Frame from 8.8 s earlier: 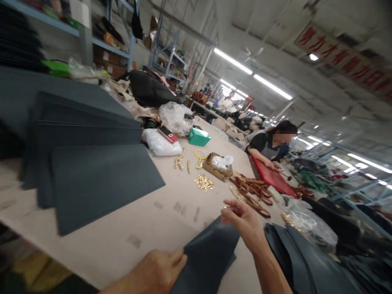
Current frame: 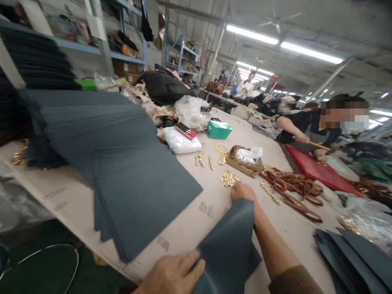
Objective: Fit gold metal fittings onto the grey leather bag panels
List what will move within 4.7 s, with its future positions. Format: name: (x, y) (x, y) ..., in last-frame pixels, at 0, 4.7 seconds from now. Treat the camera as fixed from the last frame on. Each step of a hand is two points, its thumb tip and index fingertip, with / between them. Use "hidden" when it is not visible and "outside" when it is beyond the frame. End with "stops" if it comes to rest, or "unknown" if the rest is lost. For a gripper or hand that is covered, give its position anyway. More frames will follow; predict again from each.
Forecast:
grey leather panel: (147, 198) (166, 266)
right hand: (233, 189)/(234, 190) (171, 278)/(168, 288)

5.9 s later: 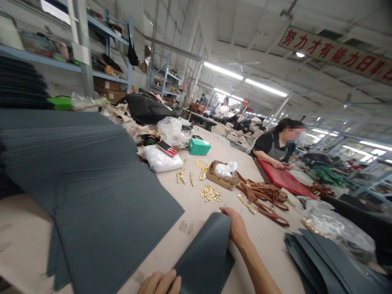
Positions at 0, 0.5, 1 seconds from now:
grey leather panel: (205, 256) (205, 261) (205, 268)
right hand: (223, 217)/(217, 212) (212, 204)/(215, 203) (232, 205)/(231, 206)

